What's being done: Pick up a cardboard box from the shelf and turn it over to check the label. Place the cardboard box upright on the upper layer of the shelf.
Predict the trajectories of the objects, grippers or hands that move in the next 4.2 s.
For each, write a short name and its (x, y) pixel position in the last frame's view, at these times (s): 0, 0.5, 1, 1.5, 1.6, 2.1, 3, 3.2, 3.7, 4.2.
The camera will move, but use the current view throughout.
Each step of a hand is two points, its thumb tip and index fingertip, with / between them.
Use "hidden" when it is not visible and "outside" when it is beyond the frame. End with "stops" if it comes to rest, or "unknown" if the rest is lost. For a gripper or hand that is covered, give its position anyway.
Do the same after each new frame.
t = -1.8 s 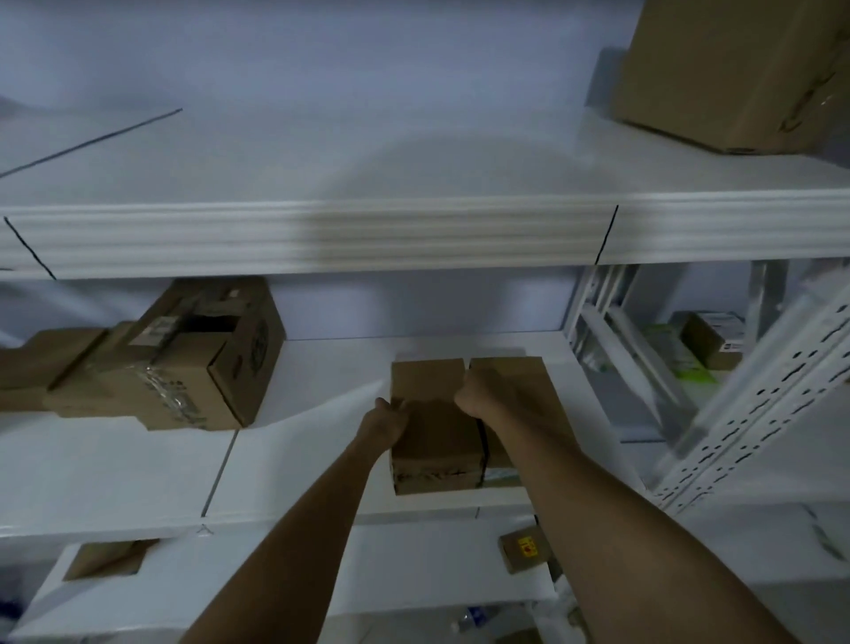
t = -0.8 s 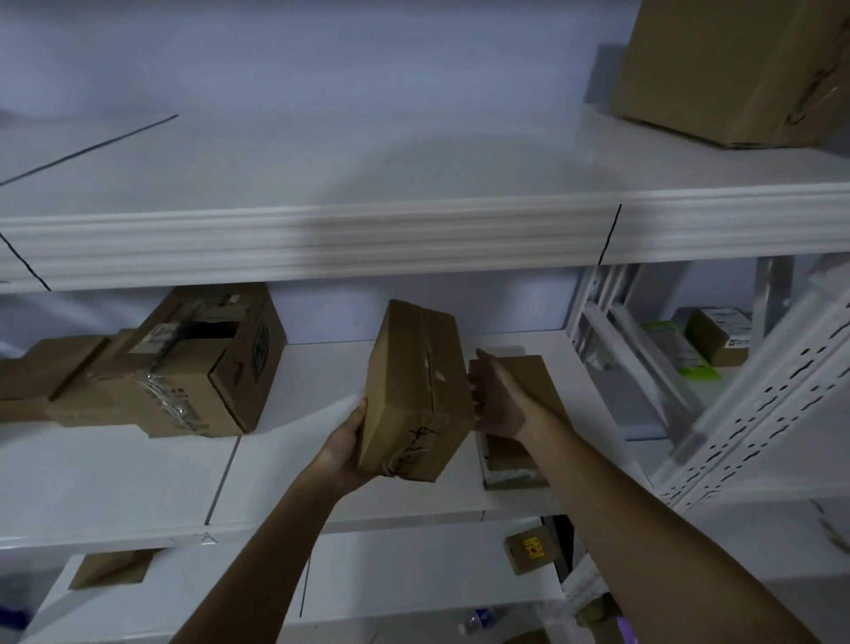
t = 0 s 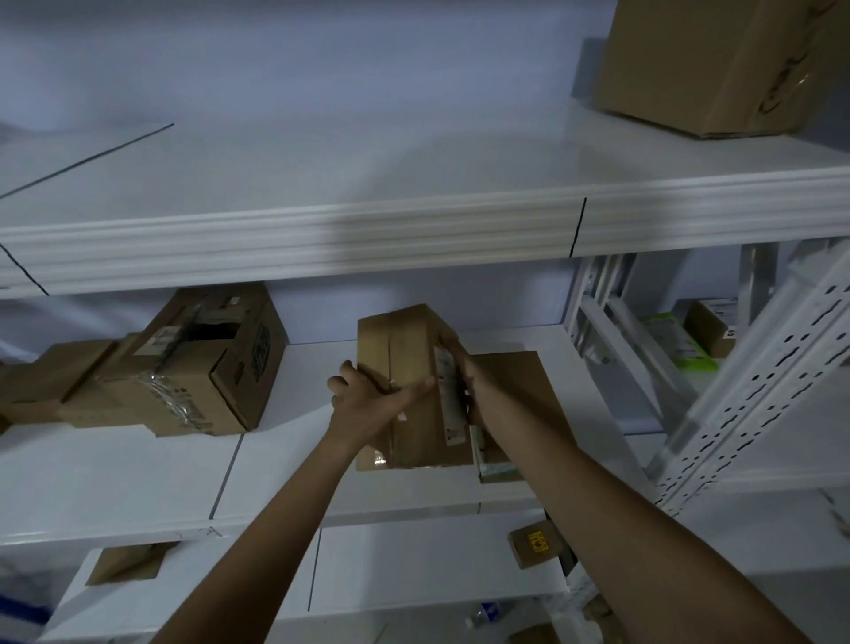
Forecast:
brown cardboard box with white shipping label: (412, 388) (423, 387) (430, 392) (433, 396) (431, 400) (358, 456) outside outside outside outside
left hand: (434, 381)/(356, 360) (405, 385)/(391, 361) (409, 397)/(399, 366) (401, 386)/(398, 377) (407, 409)/(395, 383) (305, 507)/(313, 438) outside outside outside outside
right hand: (438, 337)/(433, 369) (452, 347)/(448, 359) (460, 354)/(461, 351) (463, 386)/(466, 353) (463, 389)/(466, 357) (386, 459)/(400, 422) outside outside outside outside

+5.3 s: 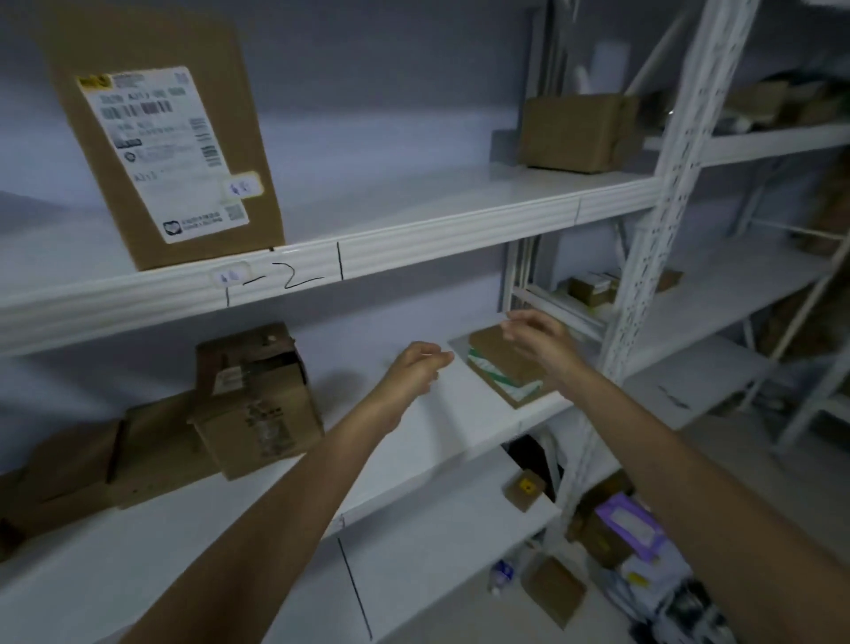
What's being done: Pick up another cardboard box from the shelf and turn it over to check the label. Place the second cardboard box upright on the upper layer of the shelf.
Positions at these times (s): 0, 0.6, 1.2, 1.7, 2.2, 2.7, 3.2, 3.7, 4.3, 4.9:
brown cardboard box with label and green-white tape: (509, 364) (509, 364) (507, 365) (483, 372) (470, 362) (470, 363) (466, 351) (464, 347) (458, 366) (348, 500)
left hand: (450, 355)/(445, 353) (537, 349)/(529, 359) (512, 352)/(491, 367) (501, 354)/(484, 368) (482, 360)/(479, 366) (489, 372)/(493, 371) (507, 346)/(477, 357) (511, 347)/(477, 354) (507, 358)/(476, 364) (423, 559)/(361, 545)
right hand: (501, 327)/(504, 322) (590, 342)/(590, 337) (552, 339)/(554, 334) (526, 344)/(523, 341) (520, 316)/(507, 340) (521, 324)/(505, 347) (519, 326)/(510, 324) (521, 326)/(509, 322) (531, 341)/(512, 334) (469, 491)/(432, 458)

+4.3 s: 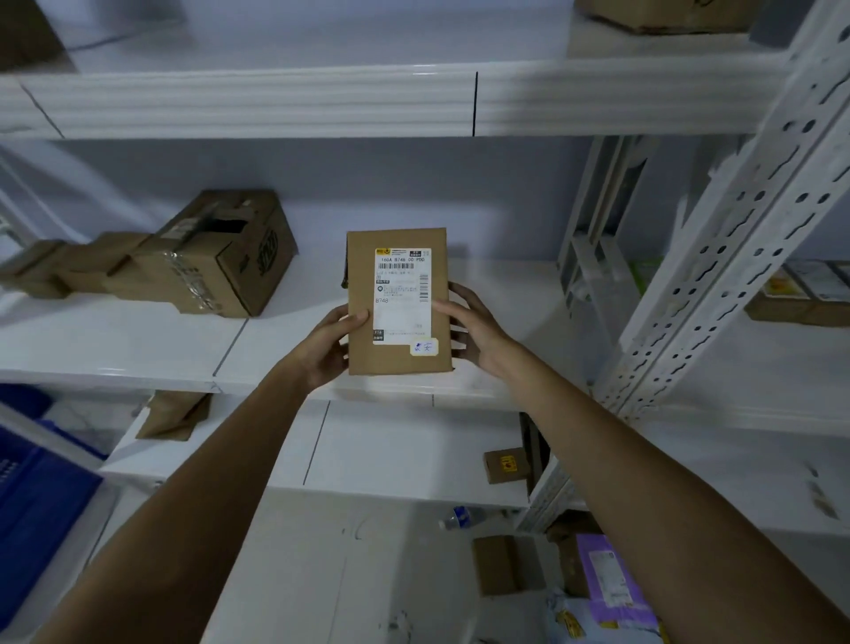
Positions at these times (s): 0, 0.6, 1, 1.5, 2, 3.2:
brown cardboard box with label and green-white tape: (398, 301) (58, 405) outside outside outside outside
left hand: (368, 312)/(369, 305) outside/(43, 408) outside outside outside outside
right hand: (429, 305)/(439, 288) (75, 420)/(136, 372) outside outside outside outside

